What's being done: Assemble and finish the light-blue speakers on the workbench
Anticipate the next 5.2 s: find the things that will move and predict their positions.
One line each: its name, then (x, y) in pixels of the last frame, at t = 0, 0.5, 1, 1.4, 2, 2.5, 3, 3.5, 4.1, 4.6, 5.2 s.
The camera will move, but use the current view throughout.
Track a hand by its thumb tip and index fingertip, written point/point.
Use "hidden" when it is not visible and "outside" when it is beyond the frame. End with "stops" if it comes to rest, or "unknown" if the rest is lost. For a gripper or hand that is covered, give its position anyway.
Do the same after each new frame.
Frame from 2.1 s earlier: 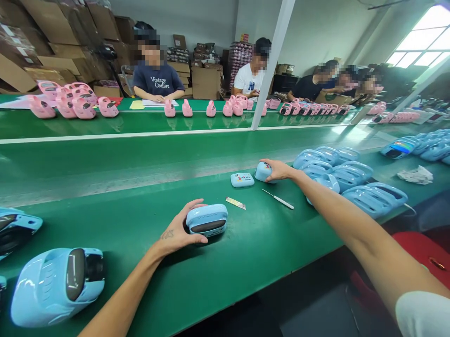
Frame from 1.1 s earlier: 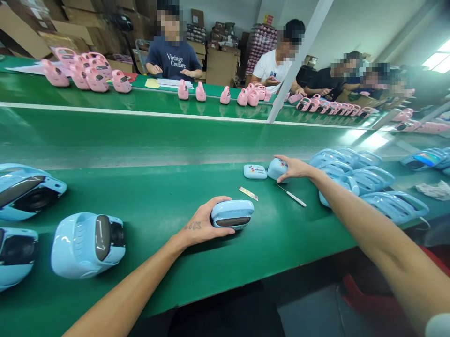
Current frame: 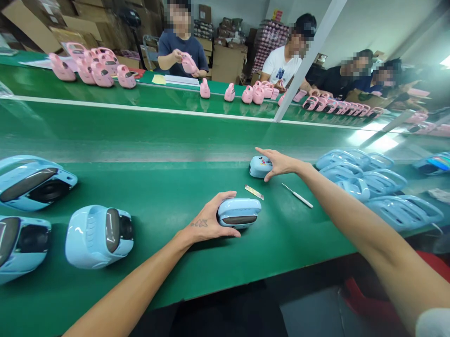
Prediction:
light-blue speaker with handle: (239, 213) (244, 212) (247, 214) (247, 215) (246, 220) (253, 220) stops
white-handled thin screwdriver: (300, 197) (301, 196) (302, 203) (302, 208) (310, 210) (275, 251) (271, 250) stops
left hand: (242, 238)/(237, 195) (247, 235)/(243, 194) (249, 237)/(246, 202) (249, 240)/(247, 200) (246, 259)/(253, 212) (260, 259)/(262, 215) stops
right hand: (264, 181)/(255, 149) (303, 199)/(305, 201) (302, 208)/(300, 202) (300, 210)/(297, 206) (308, 212)/(306, 209) (293, 260)/(276, 254) (291, 260)/(272, 255) (292, 261)/(273, 256) (294, 261)/(273, 256) (294, 261)/(277, 262) (297, 266)/(290, 274)

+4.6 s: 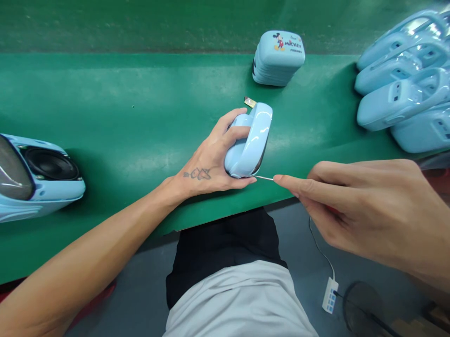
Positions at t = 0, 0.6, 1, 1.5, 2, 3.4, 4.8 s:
light-blue speaker with handle: (248, 141) (248, 141) (249, 142) (249, 142) (249, 142) (230, 136) (234, 99)
white-handled thin screwdriver: (271, 179) (267, 179) (264, 180) (263, 179) (262, 179) (337, 78) (337, 78)
left hand: (256, 190)/(264, 131) (256, 189)/(263, 130) (258, 190)/(262, 132) (261, 188)/(259, 135) (264, 187)/(257, 140) (217, 170)/(230, 114) (249, 129)/(216, 70)
right hand: (308, 191)/(279, 192) (312, 197)/(294, 204) (305, 207)/(289, 208) (305, 208)/(288, 206) (302, 210)/(285, 214) (270, 135)/(286, 84) (290, 128)/(291, 104)

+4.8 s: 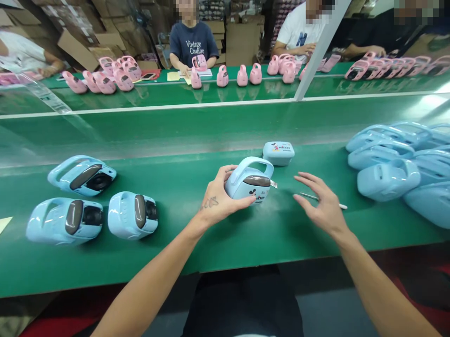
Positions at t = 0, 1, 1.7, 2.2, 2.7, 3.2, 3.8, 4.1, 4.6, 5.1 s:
light-blue speaker with handle: (250, 183) (228, 169) (225, 181) (225, 181) (229, 175) (230, 178) (230, 178) (230, 176) (244, 191) (247, 196)
white-handled thin screwdriver: (339, 205) (339, 205) (339, 205) (339, 205) (339, 205) (339, 205) (339, 205) (339, 205) (319, 172) (282, 215)
left hand: (257, 200)/(241, 169) (227, 174)/(210, 154) (210, 172)/(224, 167) (212, 171)/(225, 170) (235, 185)/(217, 164) (240, 190)/(220, 167) (240, 191)/(220, 167) (238, 189)/(223, 162) (249, 208)/(245, 178) (256, 218)/(248, 185)
right hand: (293, 196)/(292, 180) (228, 181)/(240, 162) (227, 205)/(228, 184) (228, 200)/(228, 182) (237, 180)/(240, 159) (240, 182)/(240, 157) (240, 182)/(236, 163) (261, 155)/(256, 153) (317, 172)/(317, 177) (292, 216)/(275, 210)

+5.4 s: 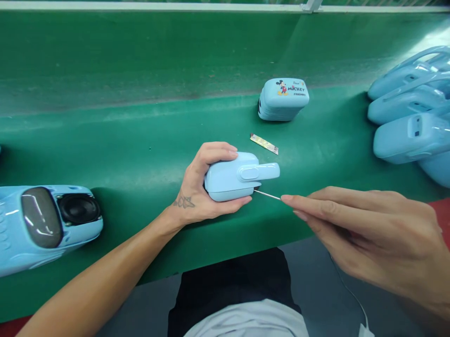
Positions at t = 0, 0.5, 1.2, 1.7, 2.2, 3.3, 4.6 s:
left hand: (250, 208)/(239, 161) (251, 210)/(239, 161) (252, 208)/(240, 161) (252, 208)/(240, 161) (253, 209)/(241, 162) (254, 199)/(233, 157) (249, 193)/(225, 151)
right hand: (305, 207)/(282, 206) (308, 207)/(280, 205) (322, 218)/(286, 214) (316, 220)/(284, 212) (315, 221)/(282, 213) (307, 219)/(281, 211) unknown

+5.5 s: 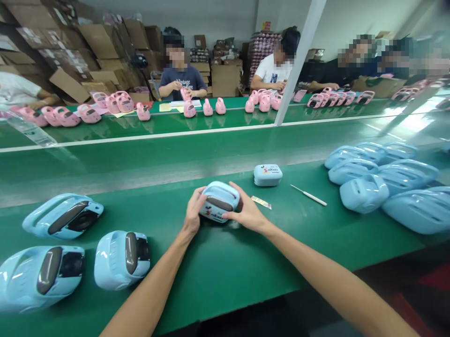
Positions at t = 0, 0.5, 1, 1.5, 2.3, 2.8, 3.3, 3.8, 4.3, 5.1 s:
light-blue speaker with handle: (219, 202) (211, 205) (209, 164) (198, 161) stops
light-blue speaker with handle: (122, 259) (122, 259) (122, 259) (122, 259) (124, 259) (171, 197) (200, 196) (201, 194) (203, 196) (203, 201)
white-handled thin screwdriver: (310, 196) (310, 196) (310, 196) (306, 193) (299, 188) (284, 186) stops
light-blue Mickey front cover: hidden hidden hidden hidden hidden hidden hidden (265, 168) (268, 169) (238, 189)
left hand: (206, 195)/(210, 192) (191, 186)/(205, 197) (201, 196)/(197, 194) (209, 202)/(207, 195) (138, 270)/(114, 243) (152, 190)/(165, 182) (186, 188)/(199, 184) (184, 186)/(199, 183) (188, 194)/(200, 185) (189, 199)/(202, 191)
right hand: (219, 219)/(226, 184) (206, 223)/(211, 195) (215, 169)/(230, 159) (227, 161)/(232, 153) (303, 187)/(297, 185) (281, 162)/(282, 160) (271, 182)/(255, 170) (271, 181)/(257, 165) (270, 182)/(263, 169) (243, 180)/(226, 183)

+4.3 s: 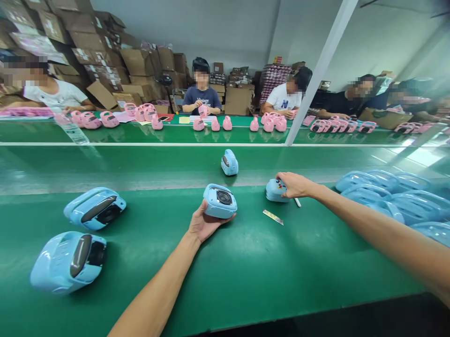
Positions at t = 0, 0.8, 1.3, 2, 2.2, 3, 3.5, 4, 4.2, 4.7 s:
light-blue speaker with handle: (220, 201) (220, 206) (226, 211) (229, 213) (230, 212) (231, 218) (234, 218) (232, 218) stops
light-blue Mickey front cover: (281, 183) (255, 198) (244, 209) (242, 212) (238, 211) (226, 221) (241, 219) (243, 220) (243, 220) (240, 221)
left hand: (208, 197)/(217, 192) (209, 202)/(218, 197) (231, 210)/(221, 194) (237, 214)/(224, 197) (227, 203)/(229, 199) (219, 215)/(231, 199) (234, 212)/(231, 199) (240, 215)/(230, 201) stops
right hand: (282, 196)/(276, 183) (261, 190)/(243, 192) (241, 217)/(242, 196) (235, 229)/(238, 201) (241, 223)/(236, 204) (244, 227)/(244, 196) (234, 248)/(235, 206) (236, 243)/(234, 208) (237, 244)/(234, 209) (231, 247)/(231, 208)

